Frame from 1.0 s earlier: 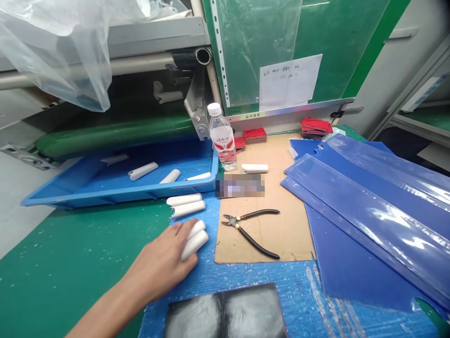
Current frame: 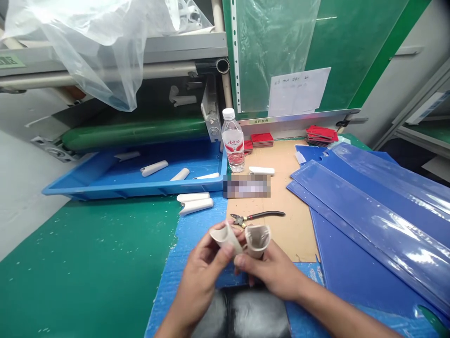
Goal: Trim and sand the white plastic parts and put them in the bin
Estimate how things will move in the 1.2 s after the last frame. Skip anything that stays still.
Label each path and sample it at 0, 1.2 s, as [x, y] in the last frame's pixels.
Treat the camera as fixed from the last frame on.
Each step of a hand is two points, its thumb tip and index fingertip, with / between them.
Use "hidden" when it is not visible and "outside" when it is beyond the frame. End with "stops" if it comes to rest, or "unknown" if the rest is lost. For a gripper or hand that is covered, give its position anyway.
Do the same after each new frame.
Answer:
white plastic shell: [227, 239] [192, 319]
white plastic shell: [257, 241] [283, 304]
left hand: [229, 241]/[229, 223] [205, 309]/[190, 319]
right hand: [234, 257]/[232, 243] [270, 322]/[273, 317]

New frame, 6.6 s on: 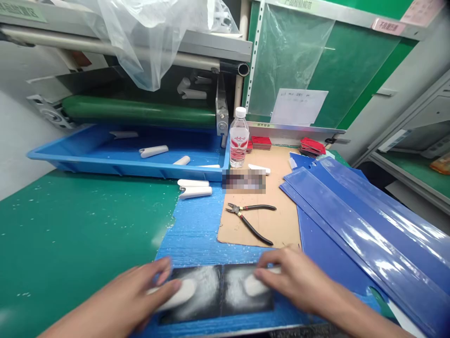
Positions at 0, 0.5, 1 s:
right hand: [260, 274]/[258, 284] [263, 295]/[250, 277] [252, 282]/[253, 275]

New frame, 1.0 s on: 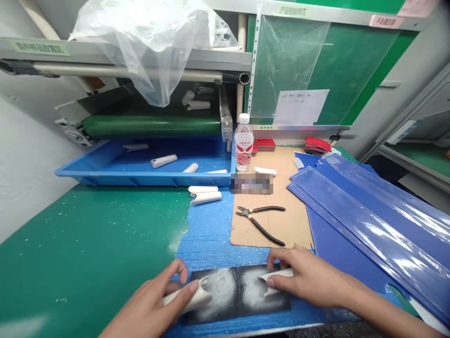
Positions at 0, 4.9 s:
right hand: [267, 280]/[266, 273] [274, 276]/[283, 267]

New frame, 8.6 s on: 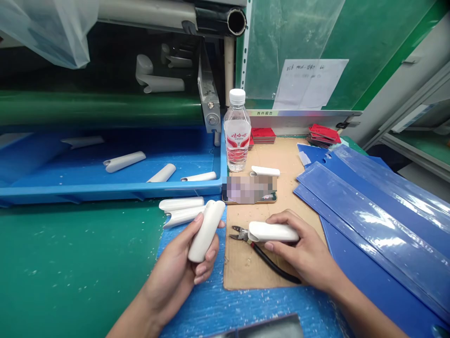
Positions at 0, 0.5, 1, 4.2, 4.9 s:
white plastic shell: [181, 204] [181, 204] [181, 204] [181, 204] [240, 235]
white plastic shell: [183, 217] [183, 217] [183, 217] [183, 217] [242, 253]
left hand: [208, 218]/[224, 225] [208, 217]/[224, 225] [208, 218]/[223, 225] outside [238, 263]/[242, 227]
right hand: [266, 241]/[267, 228] [268, 239]/[269, 227] [272, 224]/[282, 253] [248, 276]/[255, 290] [257, 271]/[252, 231]

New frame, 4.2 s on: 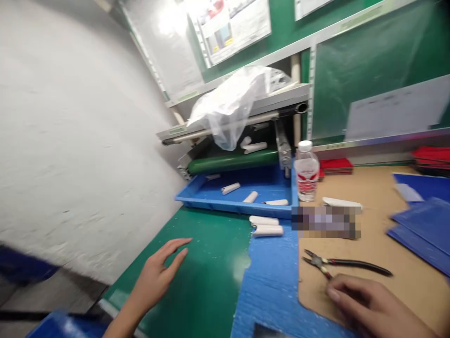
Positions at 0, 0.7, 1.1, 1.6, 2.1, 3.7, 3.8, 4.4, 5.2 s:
white plastic shell: [264, 221] [313, 251] [302, 249] [280, 243] [296, 259] outside outside outside [267, 337]
white plastic shell: [268, 230] [316, 269] [322, 267] [351, 261] [360, 275] outside outside outside outside
left hand: [184, 254]/[189, 245] [313, 275]/[316, 246] [314, 279]/[308, 238] [291, 235]/[287, 236] [300, 239]/[305, 245] [291, 331]/[274, 317] [294, 337]/[279, 319] [285, 336]/[272, 325] [276, 334]/[269, 312]
right hand: [324, 290]/[334, 312] [332, 284]/[325, 247] [332, 279]/[326, 261] [355, 283]/[340, 264] [347, 284]/[341, 274] outside outside outside outside

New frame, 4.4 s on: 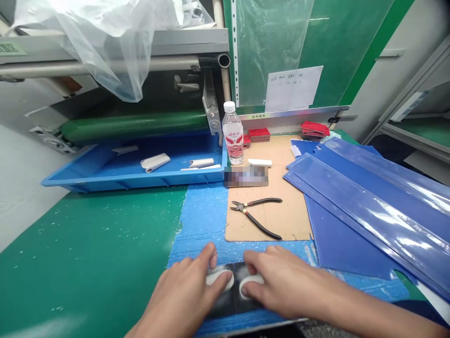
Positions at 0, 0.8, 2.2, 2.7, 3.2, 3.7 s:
white plastic shell: [219, 279] [193, 286] [215, 277] [197, 291] hidden hidden
white plastic shell: [251, 285] [283, 275] [242, 290] [273, 274] [272, 274] [261, 271]
left hand: [208, 277]/[199, 275] [199, 280]/[196, 267] [197, 299]/[219, 290] [187, 301]/[218, 285] unknown
right hand: [265, 281]/[269, 277] [278, 277]/[276, 266] [287, 292]/[263, 301] [286, 280]/[266, 291] [269, 281]/[266, 268] [270, 280]/[279, 271]

